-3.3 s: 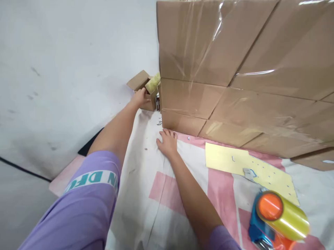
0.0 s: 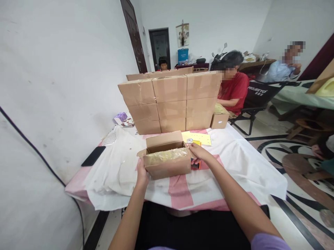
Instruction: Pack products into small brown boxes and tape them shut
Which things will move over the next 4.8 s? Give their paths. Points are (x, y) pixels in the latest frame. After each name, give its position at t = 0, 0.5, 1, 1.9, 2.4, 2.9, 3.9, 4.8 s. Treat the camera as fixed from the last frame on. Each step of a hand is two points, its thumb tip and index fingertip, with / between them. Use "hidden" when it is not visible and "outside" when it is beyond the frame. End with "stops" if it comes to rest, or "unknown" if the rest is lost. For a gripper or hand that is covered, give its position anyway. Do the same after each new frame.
small brown cardboard box: (166, 157) (170, 156) (171, 157) (176, 153) stops
left hand: (144, 154)/(148, 155) (146, 157)/(150, 158) (140, 161)/(145, 159) (131, 158)/(132, 151) (130, 150)/(131, 148) (135, 141)/(133, 137) (132, 134)/(134, 132) (125, 122)/(120, 118)
right hand: (187, 145)/(188, 149) (186, 155)/(185, 154) (195, 139)/(195, 141) (126, 150)/(124, 149) unknown

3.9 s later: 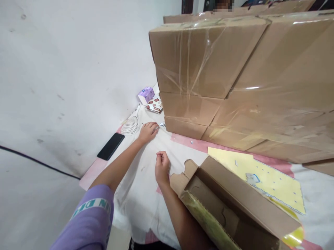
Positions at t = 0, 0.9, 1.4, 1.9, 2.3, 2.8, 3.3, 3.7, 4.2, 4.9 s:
small brown cardboard box: (230, 212) (230, 212) (230, 212) (230, 212) (230, 212) (230, 212) (230, 212) (230, 212) (211, 211) (213, 211)
purple tissue pack: (146, 94) (146, 94) (148, 94) (143, 97) (147, 146) outside outside (286, 249) outside (206, 221)
left hand: (158, 130)/(161, 126) (150, 106)/(145, 97) (151, 100)/(146, 97) (142, 108)/(137, 95) (132, 168)/(139, 164) (215, 239)/outside outside/(248, 188) outside/(250, 216) (221, 242)/(225, 207) outside
right hand: (159, 156)/(156, 156) (159, 154)/(157, 155) (159, 155)/(156, 156) (156, 156)/(152, 156) (107, 249)/outside unknown

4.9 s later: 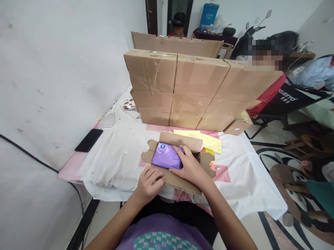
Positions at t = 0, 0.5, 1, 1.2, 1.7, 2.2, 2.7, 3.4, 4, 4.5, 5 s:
small brown cardboard box: (177, 165) (178, 165) (177, 159) (177, 159) (179, 158) (177, 157) (176, 156) (175, 156) stops
purple tissue pack: (167, 156) (171, 159) (173, 153) (174, 154) (174, 155) (181, 157) (181, 157) (181, 157) (181, 157) hidden hidden
left hand: (163, 177)/(165, 181) (163, 176)/(165, 181) (164, 174)/(166, 180) (165, 175)/(166, 180) (164, 180)/(166, 180) (158, 167)/(149, 146) (157, 157)/(156, 146) (158, 153)/(156, 145) (159, 153)/(158, 143) (160, 155)/(165, 149) (164, 156)/(168, 150)
right hand: (172, 169)/(173, 146) (174, 164)/(174, 160) (159, 163)/(159, 161) (159, 165)/(162, 163) (160, 166)/(163, 164) (205, 166)/(200, 157) (202, 160)/(205, 149) (204, 160)/(203, 150) (200, 161)/(201, 153) (201, 162)/(201, 156) (201, 161)/(202, 158)

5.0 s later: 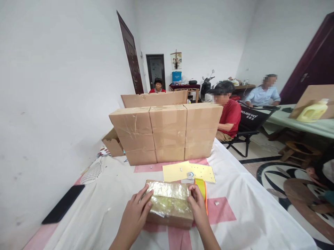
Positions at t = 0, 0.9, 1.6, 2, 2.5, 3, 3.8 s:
small brown cardboard box: (169, 203) (169, 206) (167, 211) (167, 211) (165, 206) stops
orange and blue tape dispenser with yellow roll: (201, 191) (201, 191) (201, 191) (201, 191) (201, 191) (197, 199) (205, 190)
left hand: (149, 201)/(153, 191) (148, 202)/(153, 193) (148, 205)/(152, 194) (147, 205)/(152, 194) (144, 206)/(149, 195) stops
right hand: (189, 197)/(189, 192) (189, 198)/(189, 191) (188, 195)/(188, 190) (187, 192)/(187, 189) (196, 193)/(191, 189) (196, 190)/(201, 185) (208, 179)/(208, 179)

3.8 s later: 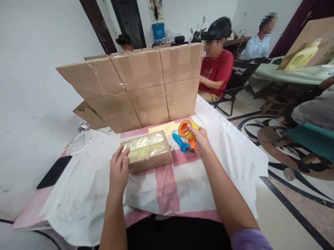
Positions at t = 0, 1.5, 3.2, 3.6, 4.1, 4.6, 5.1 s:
orange and blue tape dispenser with yellow roll: (186, 137) (195, 135) hidden (197, 140) (197, 141) stops
left hand: (126, 157)/(129, 149) (197, 146)/(199, 149) (190, 166)/(193, 168) (188, 168)/(189, 157) (188, 166)/(195, 159) (188, 168)/(197, 162) (190, 167)/(198, 162)
right hand: (187, 125)/(187, 127) (208, 124)/(196, 131) unknown

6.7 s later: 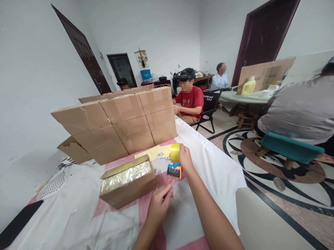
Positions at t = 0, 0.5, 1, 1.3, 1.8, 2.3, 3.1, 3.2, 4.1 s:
orange and blue tape dispenser with yellow roll: (175, 161) (174, 161) (179, 156) (176, 161) stops
left hand: (171, 190)/(174, 180) (172, 191)/(177, 187) (151, 180)/(143, 168) (137, 186)/(128, 170) (137, 191)/(133, 177) (122, 185)/(118, 172) (119, 189)/(128, 181) (118, 189)/(126, 182) (113, 192)/(120, 181)
right hand: (180, 141)/(174, 150) (179, 142)/(173, 150) (177, 143)/(175, 146) (172, 148)/(179, 145) (143, 177)/(143, 182) (125, 164)/(130, 166) (164, 144)/(165, 143) (166, 149)/(165, 148) (158, 156)/(161, 153)

